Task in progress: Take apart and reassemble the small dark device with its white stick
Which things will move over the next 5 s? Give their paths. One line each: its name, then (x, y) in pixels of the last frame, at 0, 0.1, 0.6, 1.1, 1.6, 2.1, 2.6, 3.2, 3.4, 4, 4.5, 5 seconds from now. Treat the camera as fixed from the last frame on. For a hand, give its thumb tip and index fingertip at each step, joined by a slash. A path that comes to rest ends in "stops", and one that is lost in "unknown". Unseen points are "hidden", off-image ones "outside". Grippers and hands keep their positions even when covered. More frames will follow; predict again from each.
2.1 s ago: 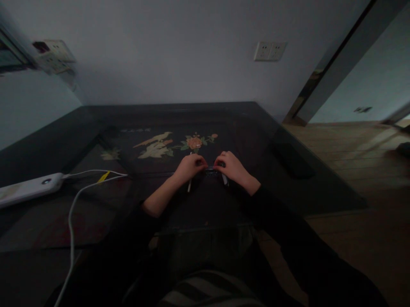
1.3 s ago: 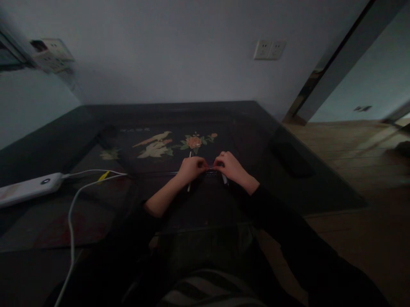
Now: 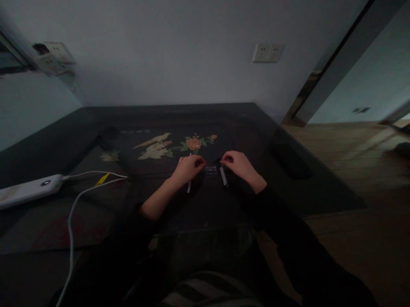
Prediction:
thin white stick: (190, 181) (190, 181) (190, 173) (192, 174) (207, 173) (213, 175) (212, 161) (212, 161) (212, 161) (211, 159) (218, 171) (222, 171)
long black and silver device: (222, 174) (222, 174) (222, 174) (222, 174) (222, 174) (222, 174) (228, 173) (230, 173) stops
bunch of small dark metallic parts: (211, 171) (211, 171) (210, 169) (212, 171) (245, 161) (243, 169) stops
left hand: (204, 164)/(205, 165) (203, 164)/(203, 165) (195, 165)/(191, 167) (194, 170)/(193, 168) (207, 169)/(208, 168) (216, 169)/(216, 165) (226, 189)/(226, 170) (231, 188)/(231, 170) (233, 188)/(232, 170) (227, 175)/(224, 166) (222, 173)/(222, 174) (228, 177)/(225, 174)
right hand: (221, 162)/(222, 163) (221, 164)/(222, 165) (209, 179)/(210, 166) (208, 178)/(210, 167) (242, 167)/(242, 159) (242, 176)/(240, 166) stops

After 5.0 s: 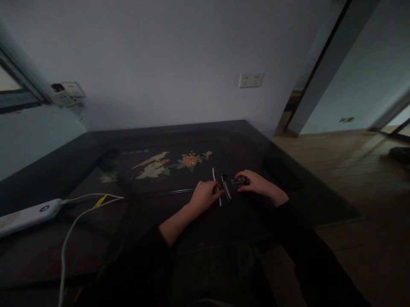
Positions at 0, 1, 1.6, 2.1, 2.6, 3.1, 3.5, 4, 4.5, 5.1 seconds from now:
left hand: (223, 192)/(220, 190) (220, 190)/(219, 190) (220, 191)/(220, 189) (222, 195)/(221, 191) (223, 195)/(221, 191) (222, 194)/(221, 190) (222, 194)/(221, 190) (222, 193)/(220, 189) (222, 192)/(220, 188) (216, 183)/(217, 181)
right hand: (239, 191)/(235, 181) (237, 190)/(234, 181) (232, 193)/(228, 180) (229, 203)/(225, 193) (229, 203)/(223, 192) (228, 200)/(222, 190) (234, 192)/(229, 179) (236, 188)/(232, 179) (236, 187)/(233, 178) (233, 175)/(233, 170)

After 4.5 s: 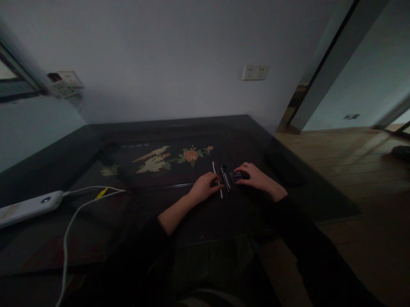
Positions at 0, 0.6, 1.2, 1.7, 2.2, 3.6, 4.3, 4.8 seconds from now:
left hand: (223, 187)/(221, 183) (217, 178)/(218, 176) (203, 182)/(211, 171) (209, 187)/(209, 193) unknown
right hand: (237, 182)/(234, 173) (235, 170)/(235, 165) (182, 209)/(179, 165) (177, 211)/(178, 194) (180, 203)/(181, 197) (187, 193)/(185, 194) (188, 188)/(186, 190) (189, 183)/(188, 188)

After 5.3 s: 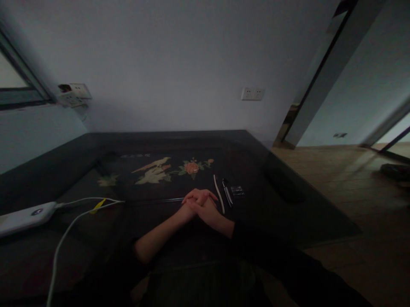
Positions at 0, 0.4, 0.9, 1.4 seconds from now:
right hand: (187, 201)/(184, 205) (182, 220)/(181, 202) (181, 227)/(182, 202) (182, 226)/(181, 205)

